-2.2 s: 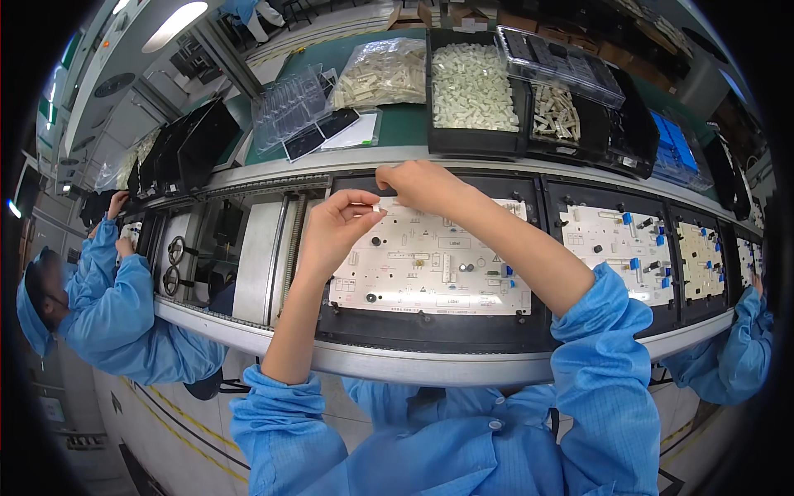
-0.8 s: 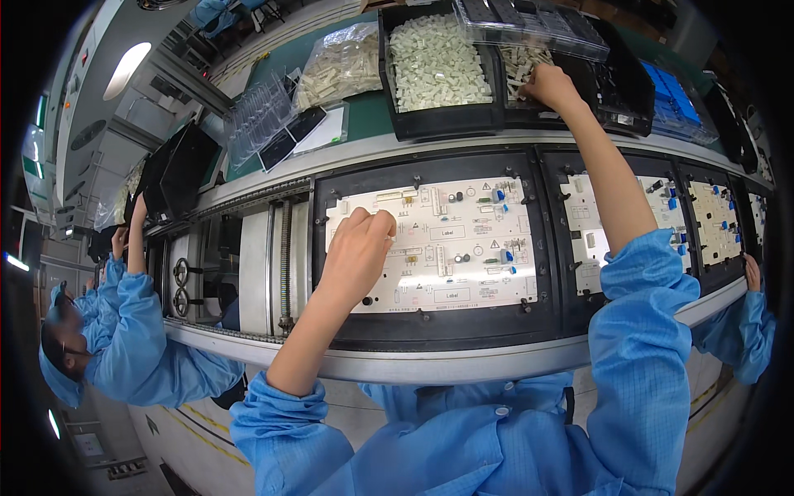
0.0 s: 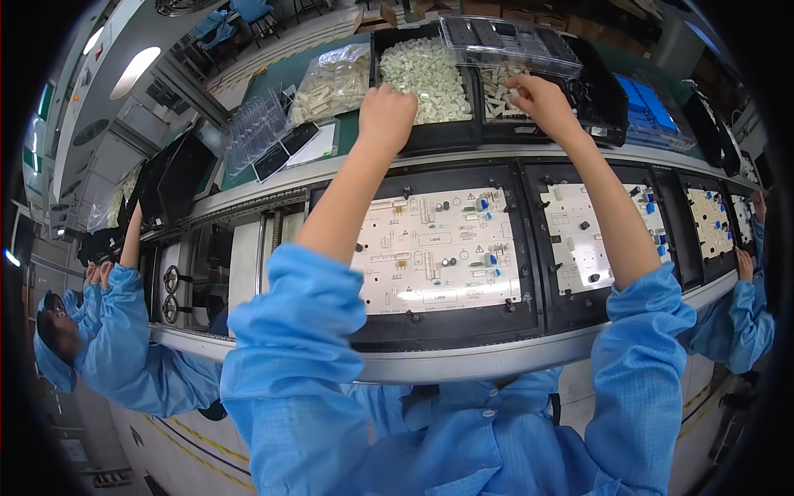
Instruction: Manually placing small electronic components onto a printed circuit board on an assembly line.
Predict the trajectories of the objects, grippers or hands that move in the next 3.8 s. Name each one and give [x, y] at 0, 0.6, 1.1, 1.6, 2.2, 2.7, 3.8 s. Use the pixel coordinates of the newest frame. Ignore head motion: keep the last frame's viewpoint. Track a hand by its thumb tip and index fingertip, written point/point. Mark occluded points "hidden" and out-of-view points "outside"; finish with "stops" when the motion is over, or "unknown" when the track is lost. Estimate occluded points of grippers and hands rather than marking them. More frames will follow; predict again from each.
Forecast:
small white connector: hidden [401, 120] [376, 280] [399, 299] hidden hidden hidden
long beige connector: [511, 92] [384, 253] [389, 256] [394, 256] [418, 253] stops
left hand: [408, 111]/[411, 107] [395, 124]/[399, 113] [369, 292]/[372, 279] [394, 305]/[393, 295] [412, 330]/[414, 294] [434, 349]/[417, 294] [498, 211]/[506, 193]
right hand: [514, 99]/[512, 88] [395, 249]/[395, 244] [403, 250]/[407, 246] [404, 251]/[401, 238] [518, 55]/[518, 47] [510, 31]/[513, 23] [501, 35]/[504, 30]

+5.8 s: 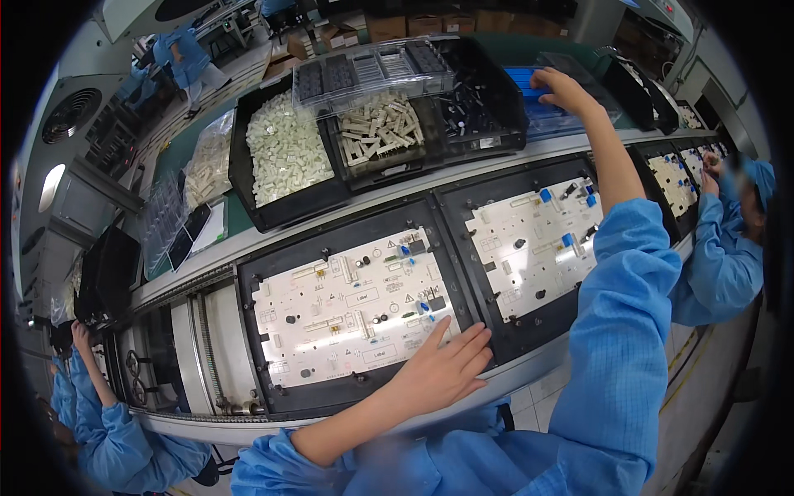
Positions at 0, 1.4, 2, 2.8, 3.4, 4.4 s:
blue box component: hidden [338, 259] [345, 258] [375, 256] stops
blue box component: hidden [383, 284] [383, 284] [358, 290] [368, 315] [377, 321]
blue box component: hidden [390, 281] [394, 282] [438, 320] [442, 326] [442, 326]
left hand: [485, 382]/[484, 349] [343, 265]/[338, 250] [348, 264]/[345, 248] [362, 297]/[359, 278] [371, 321]/[371, 304] [387, 286]/[380, 259]
right hand: [543, 101]/[535, 84] [430, 264]/[419, 249] [407, 286]/[395, 269] [461, 315]/[444, 295] [469, 197]/[461, 175] [450, 160]/[441, 152]

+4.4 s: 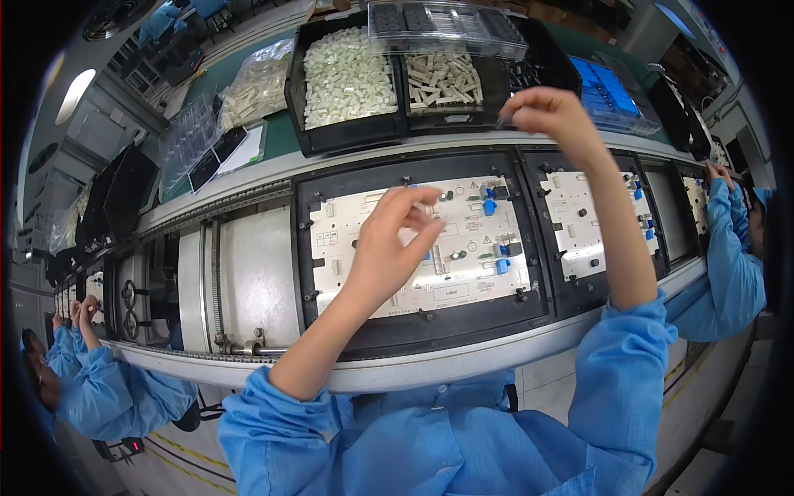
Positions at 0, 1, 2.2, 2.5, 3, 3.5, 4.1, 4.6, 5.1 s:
small black capacitor: [505, 120] [505, 184] [483, 183] [483, 183] [484, 185] [499, 182] stops
small black capacitor: hidden [443, 185] [451, 166] [450, 149] [408, 215] [431, 237] [512, 236] [513, 240] [519, 237]
left hand: [439, 226]/[436, 198] [435, 186]/[442, 176] [442, 175]/[453, 165] [443, 160]/[449, 144] [407, 225]/[411, 205] [416, 234]/[423, 221] [315, 439]/[309, 436] [228, 464]/[224, 465] [171, 495]/outside
right hand: [515, 120]/[506, 111] [496, 192]/[488, 183] [493, 186]/[485, 177] [491, 184]/[487, 171] [487, 182]/[484, 165] [451, 238]/[440, 217] [521, 243]/[514, 228] [523, 249]/[512, 232] [394, 411]/[401, 399]

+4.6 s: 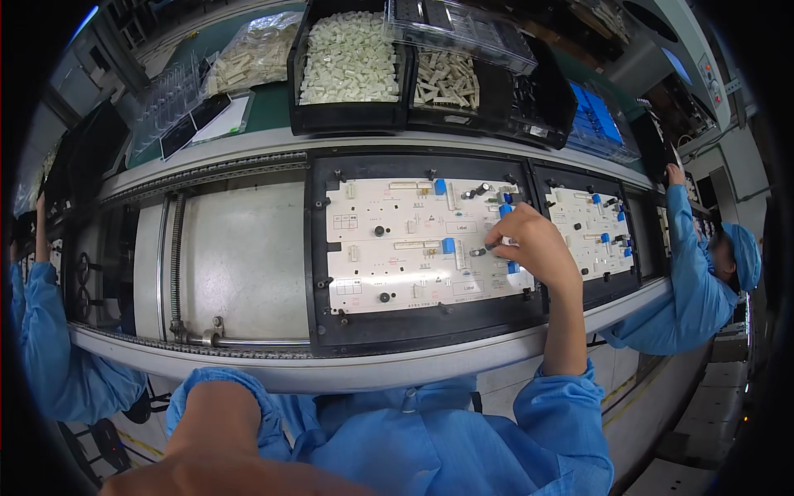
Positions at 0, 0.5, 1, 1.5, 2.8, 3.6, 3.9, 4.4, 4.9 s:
left hand: [192, 475]/[187, 476] outside unknown
right hand: [500, 256]/[491, 238] [369, 416]/[376, 403] [386, 431]/[394, 420] [384, 431]/[393, 421] [371, 430]/[372, 420] unknown

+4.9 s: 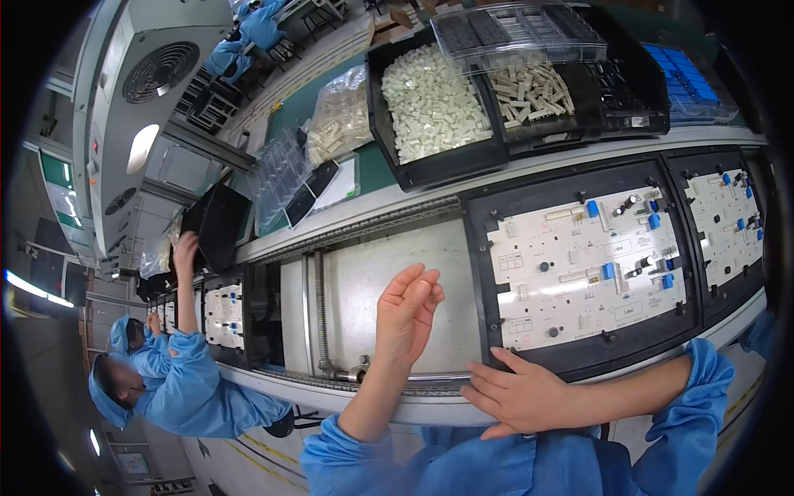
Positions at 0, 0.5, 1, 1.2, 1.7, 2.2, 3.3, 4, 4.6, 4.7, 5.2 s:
white circuit board in black carrier: [591, 267] [591, 267] [618, 254] [634, 249] [656, 243] stops
white circuit board in black carrier: [223, 317] [223, 317] [223, 317] [223, 317] [226, 314] [254, 312] [479, 269] stops
small white connector: hidden hidden hidden hidden hidden hidden hidden [422, 222] [405, 260] [409, 260] [420, 266]
long beige connector: hidden hidden hidden hidden hidden hidden hidden [452, 211] [415, 237] [416, 237] [422, 237]
left hand: [419, 288]/[418, 265] [407, 282]/[409, 271] [346, 277]/[352, 264] [284, 309]/[276, 296] [255, 345]/[243, 342] [299, 339]/[285, 341] [434, 130]/[438, 125] [415, 228]/[413, 217] [399, 268]/[401, 258] [401, 269]/[404, 259] [416, 273]/[413, 266]
right hand: [481, 437]/[470, 390] [478, 424]/[485, 385] [511, 385]/[534, 375] [535, 375]/[554, 369] [526, 350]/[536, 341] [528, 343]/[534, 332] [526, 126]/[540, 120] [474, 202]/[469, 197] [433, 222]/[433, 222] stops

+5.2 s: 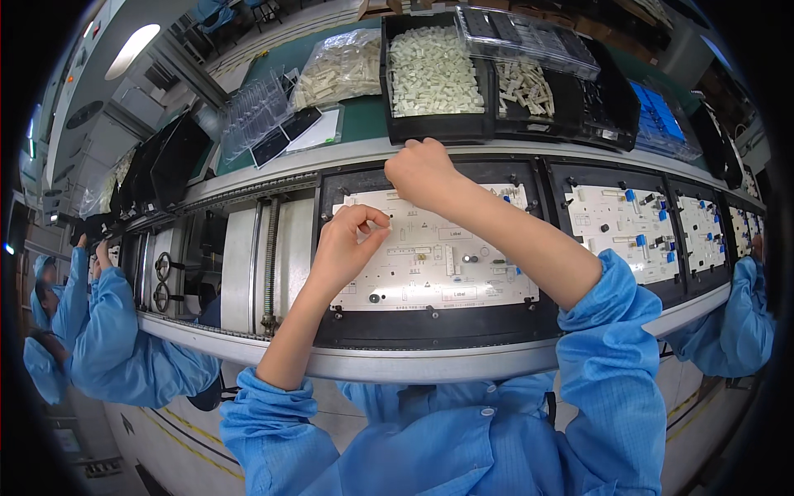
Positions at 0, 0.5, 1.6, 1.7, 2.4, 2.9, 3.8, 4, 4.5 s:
small white connector: hidden hidden hidden hidden hidden [397, 191] [430, 288] [432, 288] hidden
long beige connector: [398, 196] [415, 194] stops
long beige connector: hidden hidden [510, 213] [510, 211] [441, 255] [419, 245] [424, 246] stops
left hand: [385, 234]/[382, 226] [393, 238]/[390, 235] [427, 276]/[434, 222] [428, 271]/[434, 219] [425, 88]/[428, 86] [393, 198]/[394, 186] [420, 297]/[419, 292] [425, 296]/[428, 291] [455, 344]/[456, 293]
right hand: [403, 185]/[403, 182] [467, 183]/[458, 176] [516, 218]/[516, 209] [516, 217]/[515, 207] [455, 252]/[455, 244] [428, 240]/[433, 238] [439, 244]/[438, 225] [457, 238]/[457, 219] [591, 122]/[592, 117]

